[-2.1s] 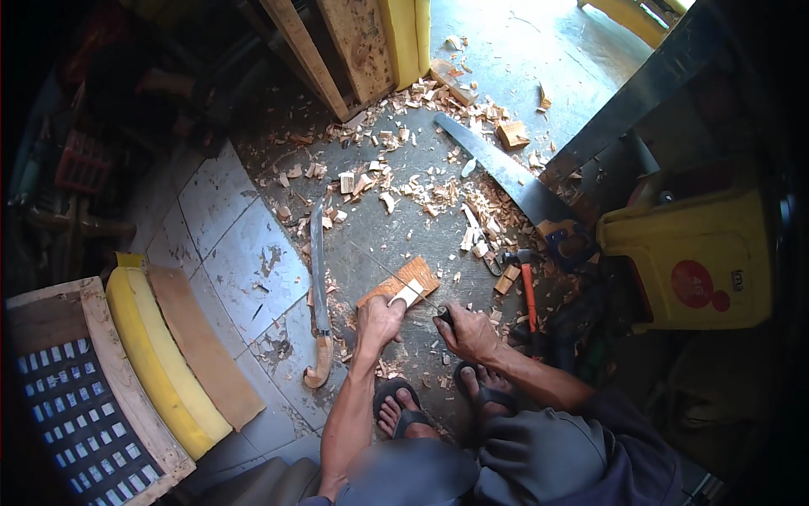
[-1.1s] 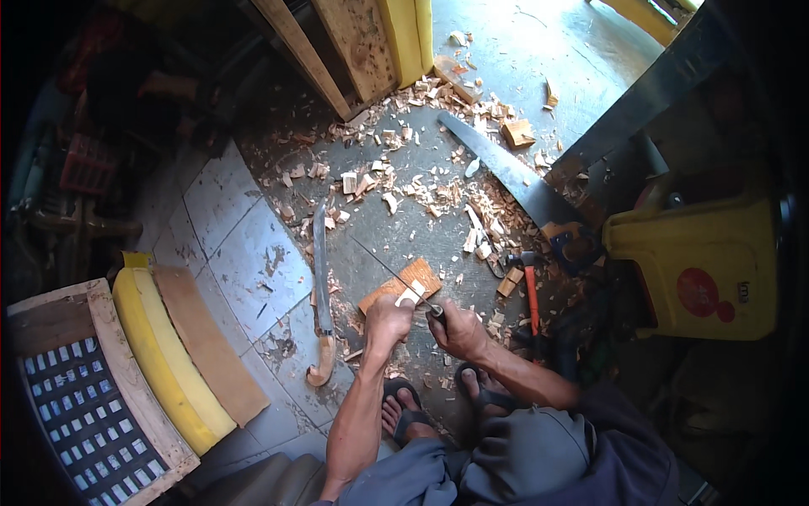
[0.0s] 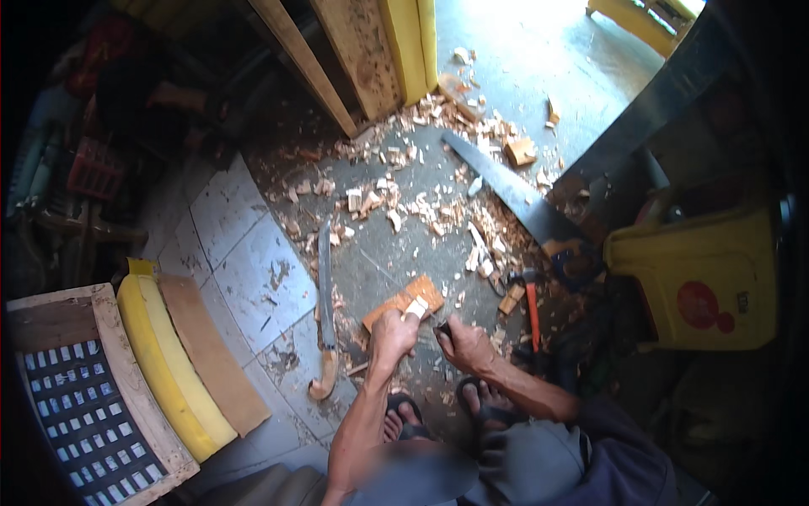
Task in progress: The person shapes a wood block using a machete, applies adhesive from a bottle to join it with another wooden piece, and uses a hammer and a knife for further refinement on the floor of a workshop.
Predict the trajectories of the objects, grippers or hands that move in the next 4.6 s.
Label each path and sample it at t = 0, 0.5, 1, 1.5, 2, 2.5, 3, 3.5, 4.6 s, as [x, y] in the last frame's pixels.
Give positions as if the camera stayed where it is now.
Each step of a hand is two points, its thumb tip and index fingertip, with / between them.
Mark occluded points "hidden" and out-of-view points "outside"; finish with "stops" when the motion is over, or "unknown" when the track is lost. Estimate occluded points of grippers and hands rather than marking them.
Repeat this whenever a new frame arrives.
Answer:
narrow saw-like knife with dark handle: [407, 291] [423, 301] [432, 311] [430, 300] [433, 302] [440, 306] stops
right hand: [440, 332]/[451, 325] [449, 337]/[459, 330] [457, 340]/[467, 332] [458, 332]/[468, 323] [461, 340]/[472, 331] [463, 340]/[473, 332] stops

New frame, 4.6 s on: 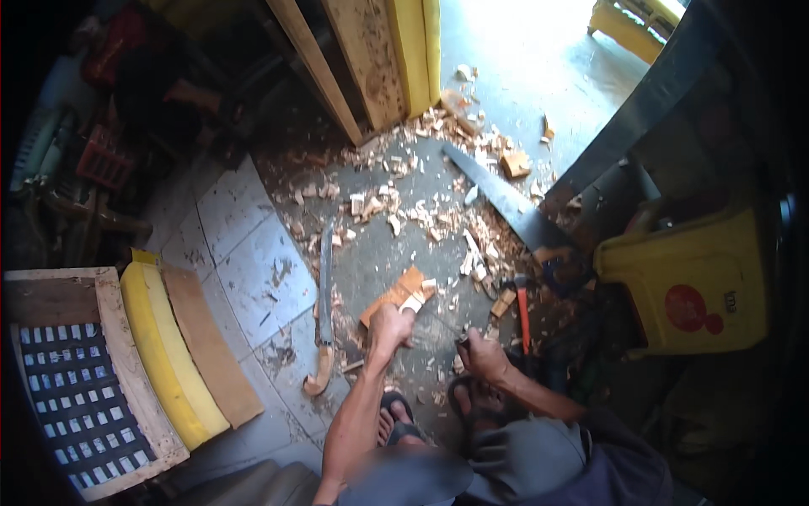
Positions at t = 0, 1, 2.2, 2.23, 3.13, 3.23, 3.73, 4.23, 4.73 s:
machete with wooden handle: [325, 306] [325, 306] [325, 306] [325, 306] [325, 306] [325, 306] [323, 310] [321, 272] [321, 350]
narrow saw-like knife with dark handle: [439, 318] [436, 313] [333, 268] [339, 272] [384, 301] [399, 295] [353, 372] stops
small pale wood strip: [411, 305] [407, 309] [403, 293] [402, 295] [459, 250] [459, 250] [474, 233] [443, 270] [318, 445]
left hand: [408, 310]/[405, 327] [404, 308]/[403, 320] [413, 294]/[411, 288] [413, 293]/[411, 287] [366, 325]/[355, 309] [369, 317]/[360, 302] [329, 352]/[307, 344] [346, 345]/[327, 334] [390, 346]/[373, 323]
right hand: [458, 349]/[470, 342] [459, 340]/[470, 336] [422, 312]/[435, 308] [423, 311]/[436, 306] [426, 330]/[438, 327] [436, 319]/[448, 317] [481, 256]/[477, 239] [471, 258]/[467, 239] [406, 358]/[408, 315]

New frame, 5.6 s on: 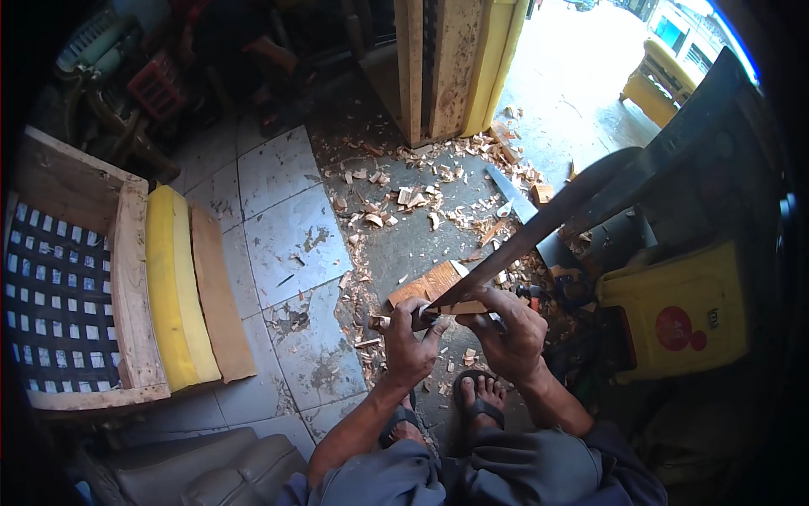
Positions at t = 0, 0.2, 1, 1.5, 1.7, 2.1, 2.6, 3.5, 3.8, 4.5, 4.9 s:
machete with wooden handle: [525, 240] [533, 242] [543, 264] [545, 266] [537, 255] [445, 214] [413, 248] [428, 263] [427, 260] [432, 275] [440, 272]
small pale wood strip: [464, 307] [452, 310] [448, 308] [450, 307] [454, 305] [501, 306] [489, 316] hidden hidden [502, 346] [502, 346]
left hand: [447, 323]/[425, 303] [443, 323]/[421, 303] [443, 322]/[421, 301] [445, 322]/[423, 301] [443, 323]/[421, 304] [423, 314]/[406, 289] [422, 313]/[413, 291] [410, 264]/[424, 266] [409, 259]/[422, 264] [419, 271]/[428, 276] [428, 268]/[440, 275]
right hand: [467, 318]/[476, 291] [471, 317]/[476, 292] [470, 321]/[474, 296] [473, 321]/[479, 297] [468, 321]/[470, 300] [491, 313]/[493, 297] [472, 329]/[474, 312] [462, 309]/[458, 314] [461, 312]/[460, 318] [425, 258]/[439, 264] [434, 257]/[443, 256]

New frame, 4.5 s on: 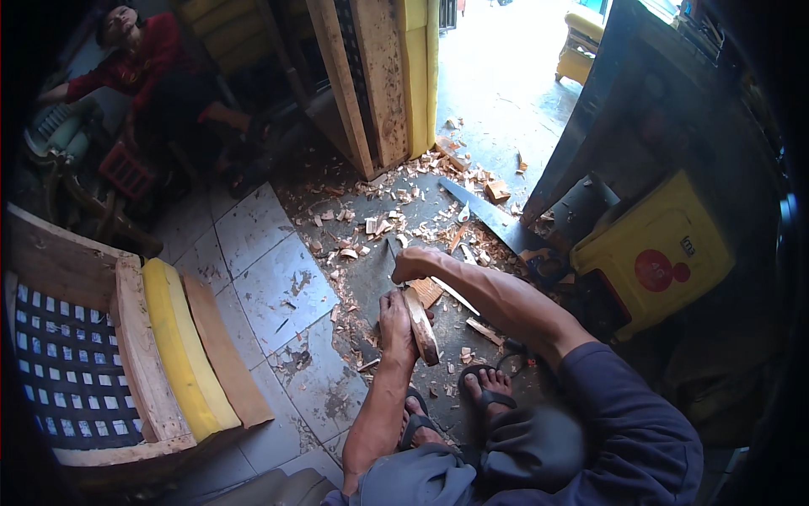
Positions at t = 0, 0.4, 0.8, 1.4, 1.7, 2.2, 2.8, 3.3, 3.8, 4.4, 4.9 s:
machete with wooden handle: [404, 288] [410, 284] [399, 287] [390, 291] [396, 290] [398, 295] [390, 247] [379, 220] [375, 190] [279, 208] [231, 254]
left hand: [392, 288]/[402, 291] [399, 283]/[412, 287] [385, 289]/[399, 294] [375, 295]/[389, 298] [382, 291]/[394, 295] [384, 302]/[395, 305] [405, 305]/[407, 302] [416, 326]/[398, 309] [417, 327]/[394, 304] [410, 326]/[392, 299] [385, 325]/[367, 299]
right hand: [396, 276]/[412, 279] [406, 274]/[414, 271] [395, 275]/[400, 273] [385, 263]/[408, 276] [402, 262]/[424, 278] [391, 268]/[413, 284] [395, 257]/[404, 253] [388, 255]/[401, 248] [393, 269]/[404, 259] [444, 207]/[439, 213] [456, 225]/[470, 208]

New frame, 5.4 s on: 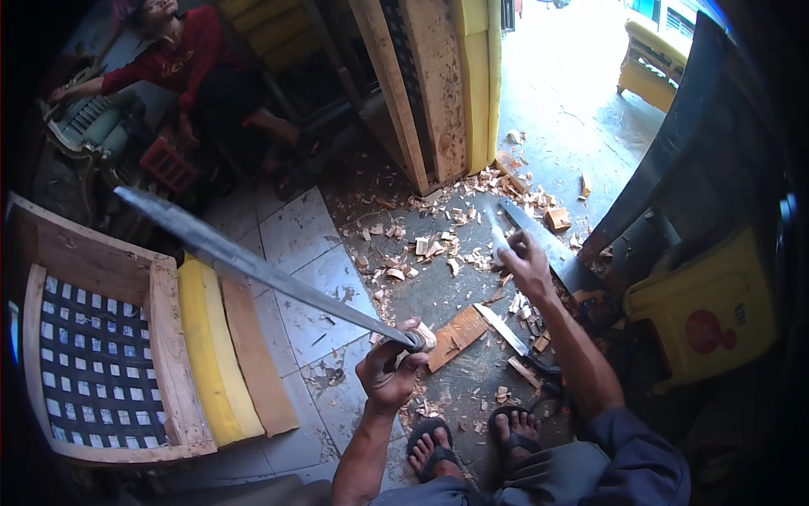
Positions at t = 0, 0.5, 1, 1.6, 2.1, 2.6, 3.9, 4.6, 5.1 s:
machete with wooden handle: [278, 278] [331, 230] [358, 202] [414, 189] [425, 185] [385, 208] [304, 253] [302, 253] [283, 253]
small white glue bottle: [501, 245] [518, 310] [497, 340] [481, 353] [476, 354] [508, 322] [474, 366] stops
left hand: [428, 361]/[410, 338] [445, 334]/[426, 321] [441, 333]/[418, 319] [441, 332]/[406, 317] [446, 333]/[411, 317] [428, 338]/[393, 324] [433, 362]/[398, 343] [427, 360]/[391, 342] [419, 358]/[385, 340]
right hand: [503, 246]/[508, 247] [514, 320]/[522, 301] [488, 346]/[500, 324] [473, 364]/[479, 338] [468, 366]/[474, 340] [507, 326]/[513, 317] [518, 341]/[524, 334] [533, 309]/[541, 302] [499, 340]/[505, 329]

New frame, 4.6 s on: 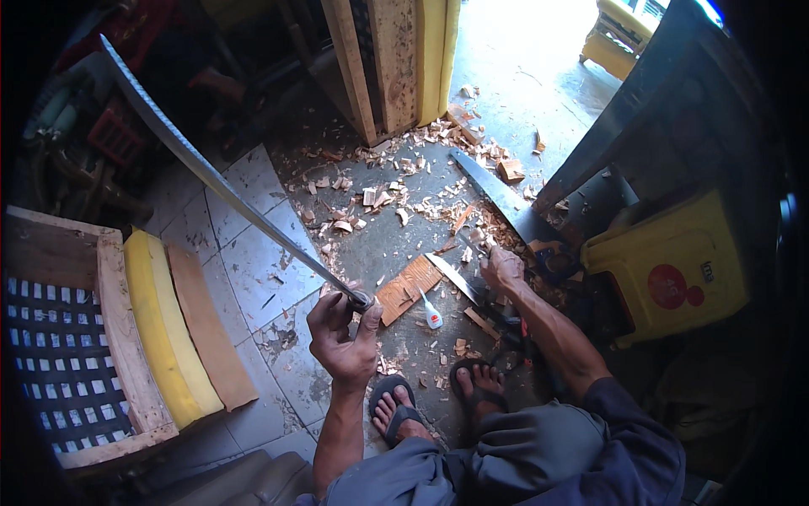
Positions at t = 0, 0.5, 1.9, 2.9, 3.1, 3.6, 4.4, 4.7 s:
machete with wooden handle: [240, 205] [221, 207] [210, 225] [241, 202] [265, 203] [336, 161] [361, 149] [366, 145]
small white glue bottle: [432, 315] [432, 315] [432, 315] [408, 314] [414, 311] [275, 306] [58, 362] [63, 365]
left hand: [376, 311]/[337, 293] [368, 310]/[330, 292] [362, 310]/[324, 293] [365, 296]/[329, 281] [368, 297]/[333, 283] [387, 288]/[353, 275] stops
right hand: [483, 261]/[492, 254] [451, 293]/[456, 281] [452, 297]/[455, 291] [423, 321]/[441, 309] [413, 321]/[430, 319] [435, 312]/[449, 282] [401, 302]/[411, 276] [399, 300]/[410, 276]

